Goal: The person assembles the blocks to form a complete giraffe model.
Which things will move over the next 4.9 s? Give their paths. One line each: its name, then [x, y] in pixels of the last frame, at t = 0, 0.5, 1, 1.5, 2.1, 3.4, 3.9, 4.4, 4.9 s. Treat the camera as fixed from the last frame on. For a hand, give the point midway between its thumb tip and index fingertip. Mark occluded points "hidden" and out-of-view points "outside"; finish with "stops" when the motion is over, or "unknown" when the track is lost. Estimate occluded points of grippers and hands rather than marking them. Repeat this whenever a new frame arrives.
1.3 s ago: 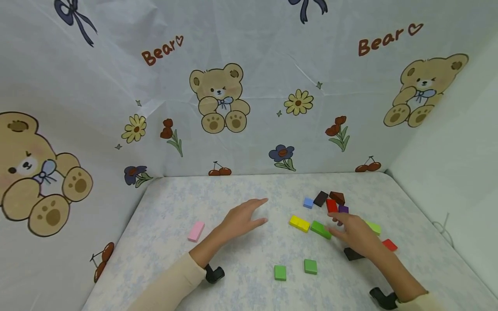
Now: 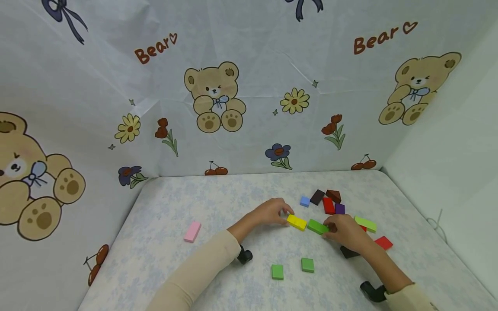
yellow rectangular block: [296, 222] [293, 221] [272, 221] [253, 231] [242, 235] stops
green rectangular block: [317, 227] [316, 226] [306, 226] [283, 235] [263, 243] [248, 245] [244, 243] [239, 243] [238, 242]
left hand: [295, 221] [290, 221] [270, 223] [251, 232] [240, 237] [237, 233] stops
right hand: [326, 235] [325, 233] [315, 231] [293, 239] [273, 245] [256, 247] [252, 247] stops

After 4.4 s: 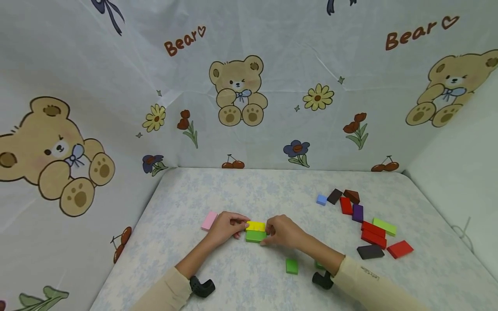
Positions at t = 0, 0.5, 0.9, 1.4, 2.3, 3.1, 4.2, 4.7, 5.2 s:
purple rectangular block: [358, 213] [358, 213] [358, 213] [358, 213] [358, 213] [358, 213] [356, 209] [357, 208] [355, 200]
right hand: [268, 242] [266, 241] [266, 241] [282, 231] [332, 206] [363, 207] [363, 216] [366, 214] [361, 205]

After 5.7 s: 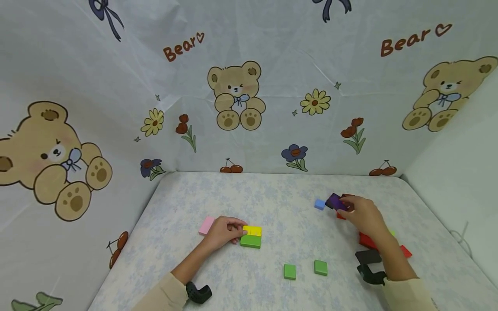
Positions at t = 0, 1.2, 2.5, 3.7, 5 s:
purple rectangular block: [337, 203] [292, 229] [274, 233] stops
right hand: [343, 208] [298, 234] [282, 236] [292, 219] [332, 203]

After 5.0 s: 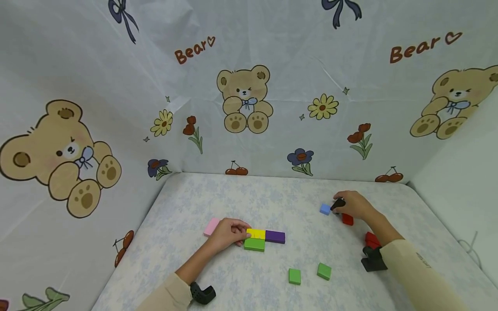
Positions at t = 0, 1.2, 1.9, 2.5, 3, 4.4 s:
dark brown rectangular block: [338, 204] [319, 226] [315, 232] [309, 238] [298, 246] [280, 248]
right hand: [337, 207] [317, 228] [324, 231] [318, 242] [307, 249] [292, 255]

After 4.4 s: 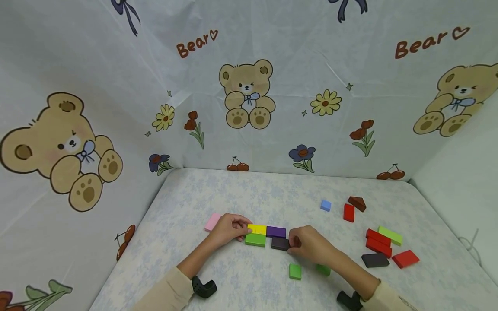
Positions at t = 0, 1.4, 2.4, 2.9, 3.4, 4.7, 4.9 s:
red rectangular block: [349, 213] [349, 213] [349, 213] [349, 213] [348, 212] [315, 213] [309, 216]
right hand: [293, 251] [287, 249] [331, 216] [353, 211] [352, 214] [319, 214] [312, 219]

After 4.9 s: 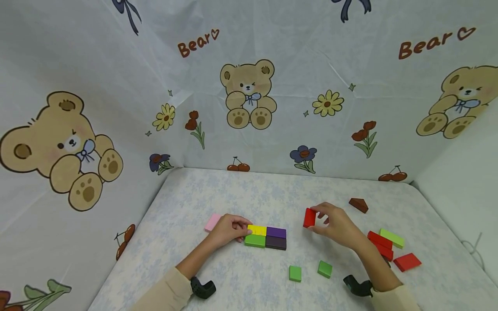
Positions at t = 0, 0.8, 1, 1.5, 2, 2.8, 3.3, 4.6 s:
red rectangular block: [310, 218] [287, 238] [281, 245] [270, 259] [259, 264] [254, 262] [249, 257] [248, 255]
right hand: [313, 220] [289, 241] [284, 247] [272, 264] [261, 268] [256, 270] [252, 265] [277, 249]

